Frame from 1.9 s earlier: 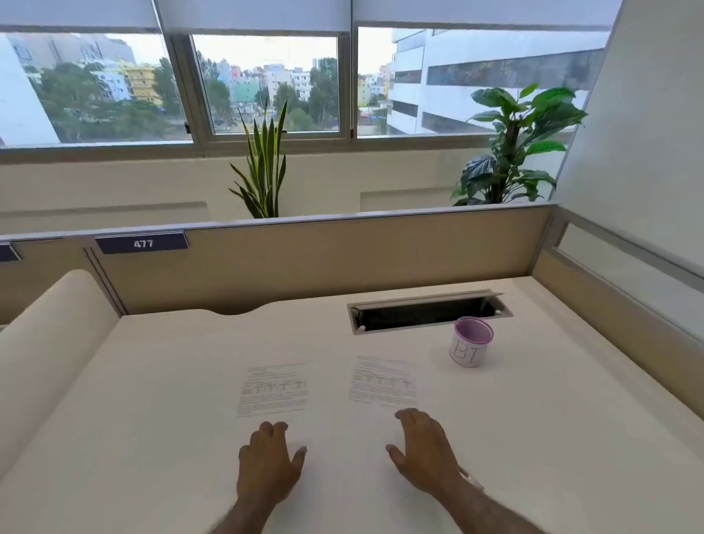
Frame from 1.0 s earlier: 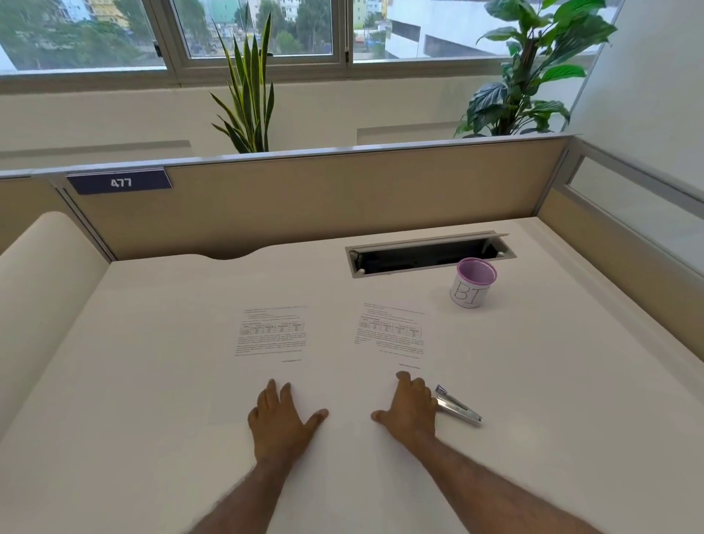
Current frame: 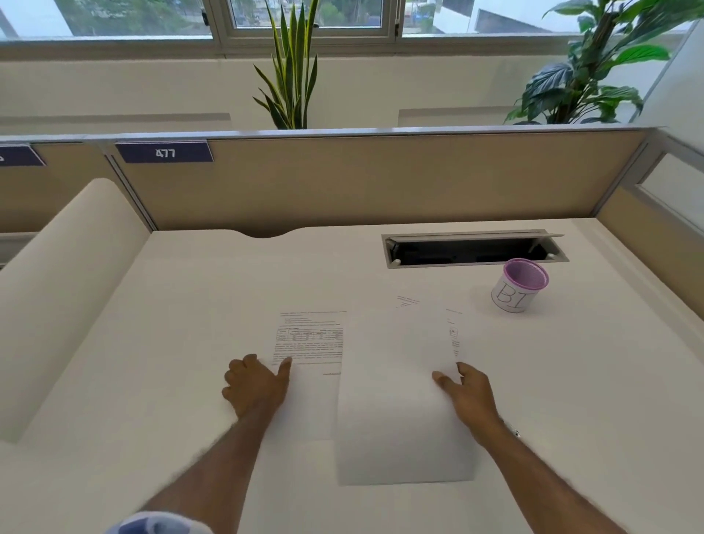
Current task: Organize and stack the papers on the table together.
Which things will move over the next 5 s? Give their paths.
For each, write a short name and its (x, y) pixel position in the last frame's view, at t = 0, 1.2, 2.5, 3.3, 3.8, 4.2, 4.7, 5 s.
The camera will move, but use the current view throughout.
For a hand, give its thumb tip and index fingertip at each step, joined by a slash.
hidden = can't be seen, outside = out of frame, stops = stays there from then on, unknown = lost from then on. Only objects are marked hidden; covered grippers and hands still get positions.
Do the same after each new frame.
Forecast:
printed paper sheet: (440, 330) (440, 330) (394, 335) (403, 347) (350, 385) (335, 395) (379, 352) (401, 330)
blank white paper sheet: (401, 393) (323, 379) (291, 400) (293, 408) (279, 423) (310, 496) hidden hidden
printed paper sheet: (305, 366) (259, 444) (228, 470) hidden hidden (303, 509) hidden hidden
left hand: (289, 361)/(253, 365) (282, 361)/(284, 362) (239, 382)/(244, 376) (251, 379)/(260, 375) (275, 378)/(284, 377) (290, 381)/(293, 373) (325, 343)/(332, 339) (341, 334)/(342, 322)
right hand: (434, 374)/(434, 373) (356, 358)/(361, 361) (430, 346)/(432, 344) (445, 340)/(440, 339) (394, 387)/(394, 388) (375, 394)/(386, 395) (424, 339)/(419, 330) (444, 326)/(442, 315)

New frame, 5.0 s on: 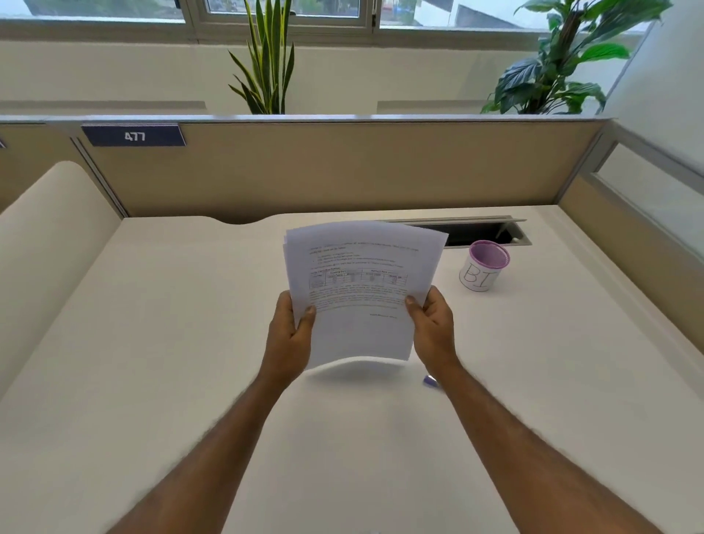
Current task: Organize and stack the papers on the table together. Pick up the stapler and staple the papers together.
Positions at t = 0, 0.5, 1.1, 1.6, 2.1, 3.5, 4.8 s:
printed paper sheet: (361, 293) (361, 305) (354, 339) (358, 386) (355, 400) (346, 403) (338, 405)
silver and blue stapler: (432, 382) (432, 382) (432, 382) (432, 382) (432, 382) (423, 331) (419, 334)
left hand: (310, 307)/(311, 296) (311, 304)/(314, 297) (308, 305)/(314, 319) (339, 329)/(333, 344) (363, 320)/(356, 340) (368, 331)/(358, 349) (376, 337)/(371, 347)
right hand: (409, 298)/(406, 288) (405, 306)/(403, 300) (419, 287)/(450, 261) (395, 311)/(398, 331) (432, 324)/(423, 330) (413, 340)/(411, 322) (397, 348)/(400, 338)

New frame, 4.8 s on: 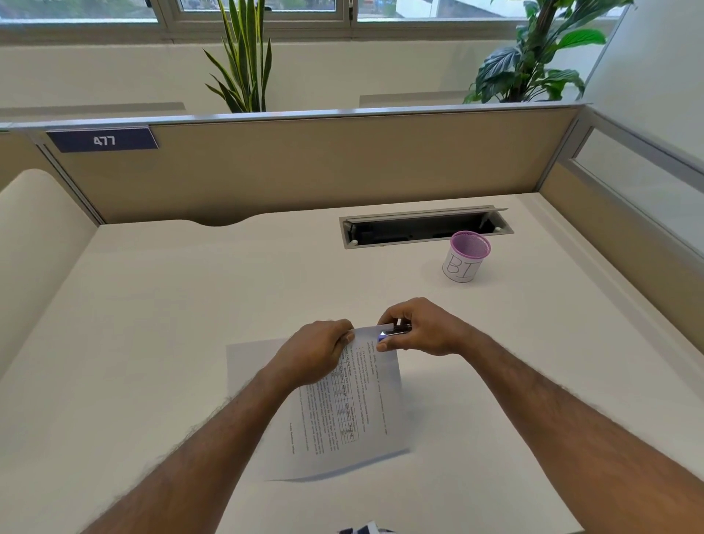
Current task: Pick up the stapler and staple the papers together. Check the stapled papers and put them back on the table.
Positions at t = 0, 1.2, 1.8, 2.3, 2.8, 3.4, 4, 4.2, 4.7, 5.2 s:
printed paper sheet: (319, 404) (316, 396) (343, 359) (332, 287) (322, 284) (329, 337) (347, 325) (350, 276) (347, 284) (322, 273)
silver and blue stapler: (396, 328) (409, 365) hidden hidden hidden hidden hidden (421, 353) stops
left hand: (355, 333)/(351, 344) (328, 319)/(321, 341) (303, 288)/(310, 309) (284, 262)/(307, 273) (359, 283)/(365, 258) (260, 282)/(253, 269) (313, 277)/(278, 252) (366, 281)/(346, 250) (298, 249)/(317, 240) (282, 249)/(291, 245)
right hand: (376, 344)/(380, 333) (402, 374)/(400, 363) (412, 358)/(395, 349) (378, 317)/(404, 295) (371, 277)/(361, 259) (390, 299)/(375, 289) (382, 280)/(368, 269) (347, 286)/(340, 260) (385, 293)/(414, 275) (379, 315)/(373, 308)

